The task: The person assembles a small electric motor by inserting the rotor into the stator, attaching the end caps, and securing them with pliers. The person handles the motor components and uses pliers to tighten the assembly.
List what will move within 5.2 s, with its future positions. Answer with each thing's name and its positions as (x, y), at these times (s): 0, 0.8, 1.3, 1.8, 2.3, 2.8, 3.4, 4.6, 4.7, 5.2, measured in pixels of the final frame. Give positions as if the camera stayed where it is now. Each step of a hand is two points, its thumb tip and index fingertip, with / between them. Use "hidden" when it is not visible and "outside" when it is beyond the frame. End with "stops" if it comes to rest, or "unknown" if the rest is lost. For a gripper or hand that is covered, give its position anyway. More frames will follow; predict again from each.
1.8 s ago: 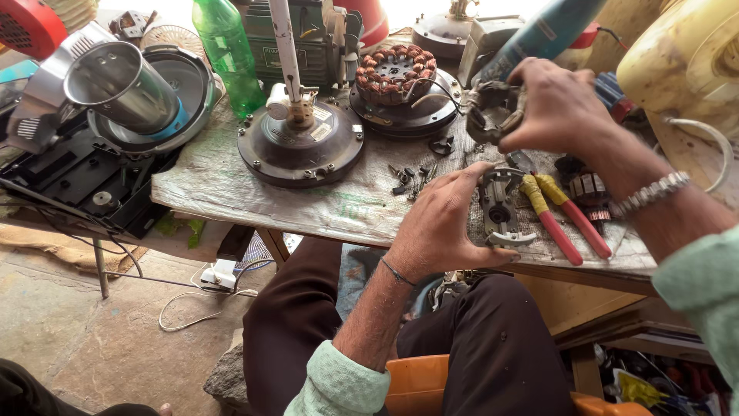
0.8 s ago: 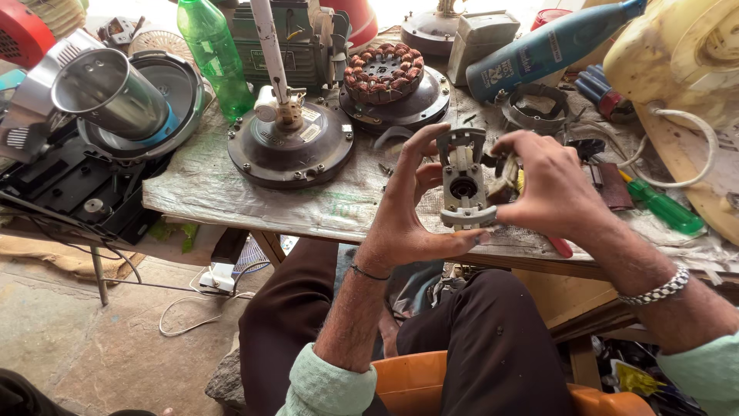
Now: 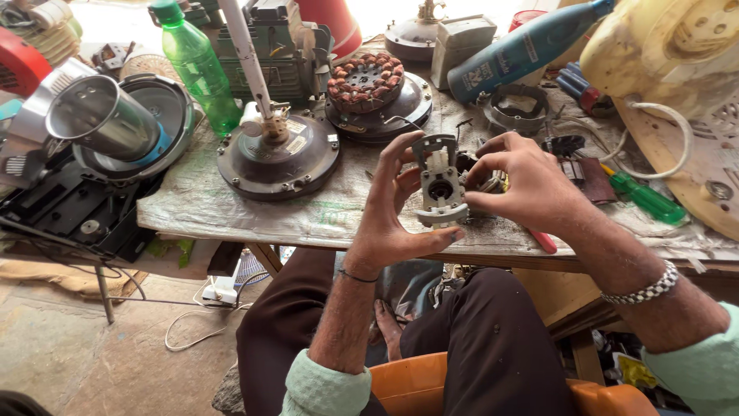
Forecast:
grey metal motor end bracket: (440, 181) (436, 180) (431, 181) (426, 183) (425, 183) (428, 183) (428, 182) (400, 189) (399, 182) (407, 188)
motor stator with coloured wires: (478, 179) (471, 189) (465, 186) (463, 189) (460, 191) (461, 191) (462, 192) (463, 188) (465, 187) (470, 194)
left hand: (458, 236)/(417, 137) (454, 233)/(414, 136) (446, 235)/(409, 137) (443, 234)/(406, 131) (442, 235)/(404, 137) (445, 236)/(404, 138) (445, 235)/(406, 136) (412, 243)/(388, 142) (415, 231)/(382, 137) (422, 233)/(386, 147)
right hand: (470, 203)/(471, 186) (470, 210)/(472, 195) (461, 209)/(467, 197) (459, 214)/(470, 184) (464, 196)/(466, 186) (466, 183)/(465, 175) (468, 195)/(469, 188) (450, 207)/(486, 188) (452, 209)/(489, 179) (532, 178)/(522, 176)

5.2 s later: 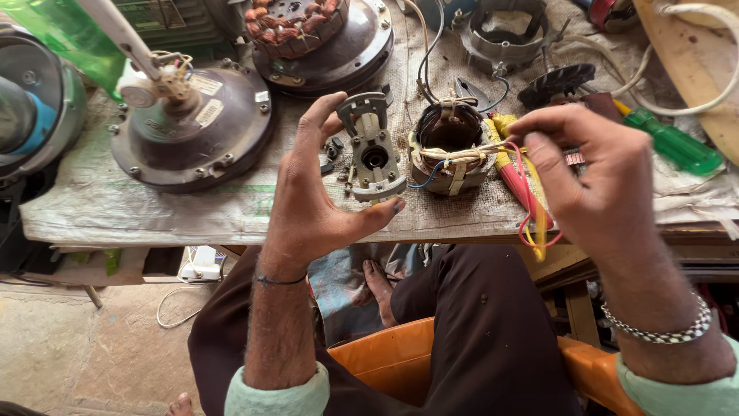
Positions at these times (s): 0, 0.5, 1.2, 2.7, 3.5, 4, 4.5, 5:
grey metal motor end bracket: (373, 149) (376, 156) (360, 146) hidden (440, 119) (440, 125) (454, 103) (449, 108)
motor stator with coloured wires: (450, 148) (450, 149) (447, 149) (434, 165) (432, 157) (431, 156) (430, 159) (417, 157)
left hand: (396, 201)/(342, 99) (399, 210)/(352, 101) (387, 199)/(325, 96) (437, 131)/(511, 97) (405, 120)/(453, 82) (401, 121)/(456, 86) (407, 124)/(476, 109) (403, 131)/(461, 109)
right hand: (525, 123)/(513, 120) (513, 166)/(496, 137) (519, 166)/(498, 140) (477, 137)/(497, 106) (474, 154)/(472, 97) (467, 157)/(471, 103) (459, 155)/(468, 105) (427, 199)/(456, 104)

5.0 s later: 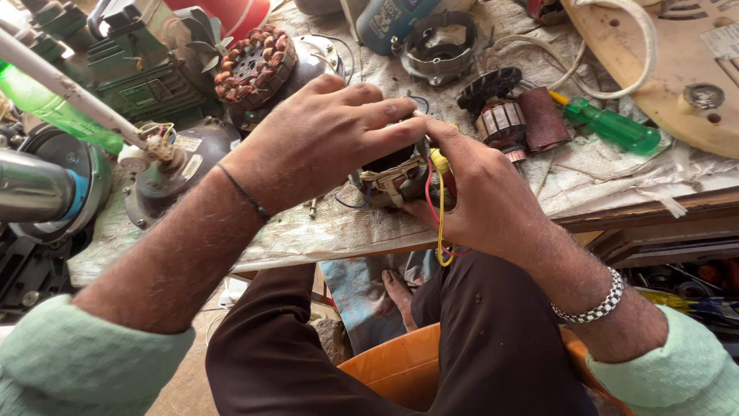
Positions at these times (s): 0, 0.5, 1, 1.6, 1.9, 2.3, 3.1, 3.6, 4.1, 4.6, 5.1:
grey metal motor end bracket: (415, 121) (413, 125) (345, 156) hidden hidden hidden hidden hidden hidden hidden hidden
motor stator with coloured wires: (393, 171) (402, 171) (389, 146) (405, 118) (425, 129) (436, 131) (436, 152) (440, 155) (438, 123) stops
left hand: (377, 148)/(424, 120) (394, 146)/(441, 134) (419, 193)/(369, 94) (416, 190)/(394, 102) (435, 210)/(393, 94) (441, 212)/(406, 92) (432, 232)/(418, 95) (441, 235)/(418, 107) (442, 200)/(429, 98) (438, 200)/(410, 101) (412, 174)/(410, 103)
right hand: (410, 208)/(418, 117) (409, 205)/(446, 87) (506, 160)/(450, 76) (427, 159)/(412, 52) (434, 188)/(411, 65) (438, 202)/(413, 107) (441, 237)/(446, 110) (441, 237)/(455, 107) (442, 180)/(434, 55) (444, 188)/(429, 65) (435, 182)/(428, 72)

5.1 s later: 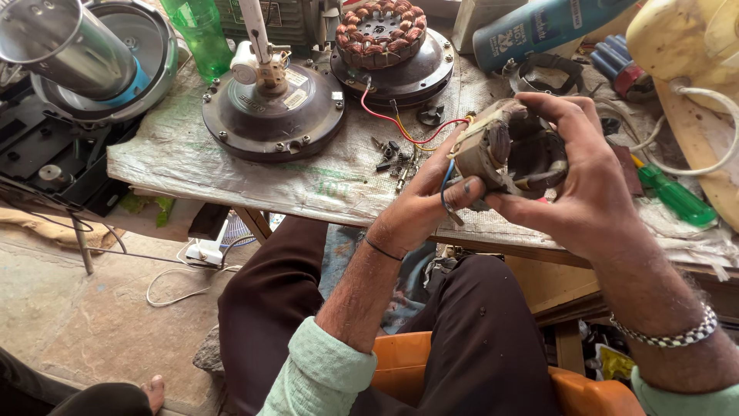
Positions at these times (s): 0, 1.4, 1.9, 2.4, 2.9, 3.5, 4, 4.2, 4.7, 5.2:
grey metal motor end bracket: hidden hidden hidden hidden (486, 184) (503, 202) (500, 202) (495, 198) (484, 179) hidden
motor stator with coloured wires: (509, 150) (488, 178) (506, 173) (510, 170) (538, 183) (549, 203) (545, 202) (540, 204) (522, 201) (515, 171)
left hand: (475, 184)/(473, 123) (456, 204)/(468, 118) (495, 233)/(482, 123) (512, 228)/(473, 119) (533, 234)/(495, 130) (533, 256)/(515, 136) (530, 249)/(514, 138) (527, 245)/(508, 140) (526, 247)/(482, 141) (519, 228)/(467, 118)
right hand: (491, 198)/(522, 100) (476, 241)/(515, 111) (511, 236)/(533, 111) (526, 228)/(537, 113) (530, 240)/(542, 117) (525, 262)/(543, 143) (512, 257)/(544, 147) (511, 255)/(568, 141) (503, 257)/(573, 146) (509, 222)/(547, 107)

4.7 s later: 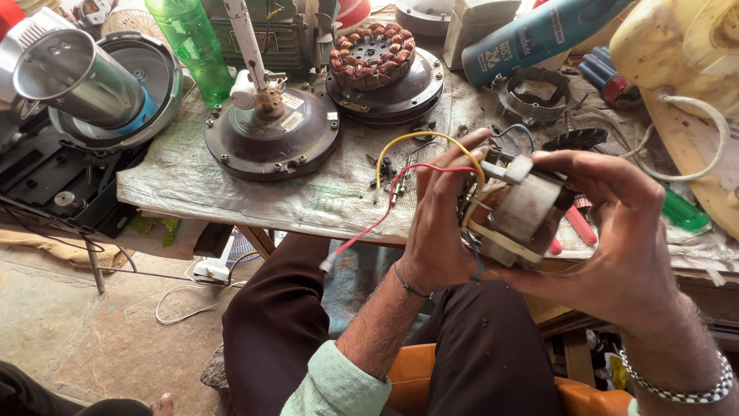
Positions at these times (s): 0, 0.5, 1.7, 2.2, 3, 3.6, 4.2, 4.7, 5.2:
motor stator with coloured wires: (517, 210) (509, 181) (512, 195) (526, 193) (510, 203) (508, 213) (524, 177) (517, 182) (520, 176)
left hand: (525, 256)/(474, 154) (518, 237)/(461, 132) (516, 252)/(471, 144) (515, 262)/(496, 146) (500, 270)/(468, 141) (497, 279)/(486, 153) (521, 234)/(467, 135) (536, 230)/(499, 133) (541, 219)/(494, 130)
right hand: (502, 267)/(562, 156) (505, 232)/(534, 120) (507, 260)/(494, 136) (526, 264)/(510, 132) (495, 269)/(486, 141) (505, 277)/(483, 151) (524, 230)/(504, 121) (537, 201)/(533, 114) (528, 108)/(520, 98)

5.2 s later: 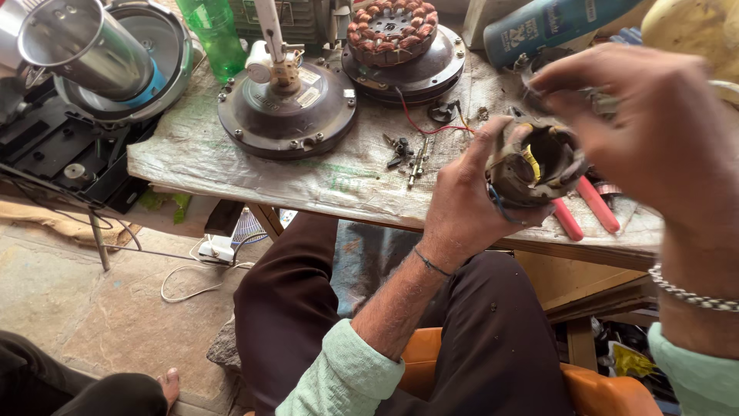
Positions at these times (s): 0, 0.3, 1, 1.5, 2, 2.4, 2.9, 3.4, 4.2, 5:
motor stator with coloured wires: (537, 162) (511, 145) (495, 150) (490, 146) (499, 151) (506, 156) (517, 161) (536, 170) (550, 186) (550, 186)
rotor with black fan: (605, 146) (605, 146) (605, 146) (605, 146) (605, 146) (605, 146) (606, 155) (626, 148) (705, 149) (545, 151)
left hand: (555, 207)/(513, 114) (541, 188)/(479, 107) (528, 192)/(470, 113) (522, 186)/(458, 108) (530, 193)/(469, 111) (525, 192)/(485, 109) (534, 221)/(513, 119) (532, 215)/(569, 139) (563, 222)/(603, 195) (482, 180)/(498, 130)
right hand: (552, 91)/(545, 79) (636, 99)/(634, 82) (566, 159)/(625, 112) (585, 190)/(581, 174) (560, 204)/(577, 188) (621, 164)/(637, 159) (590, 159)/(630, 163) (586, 152)/(638, 150) (586, 188)/(619, 158) (617, 176)/(625, 169)

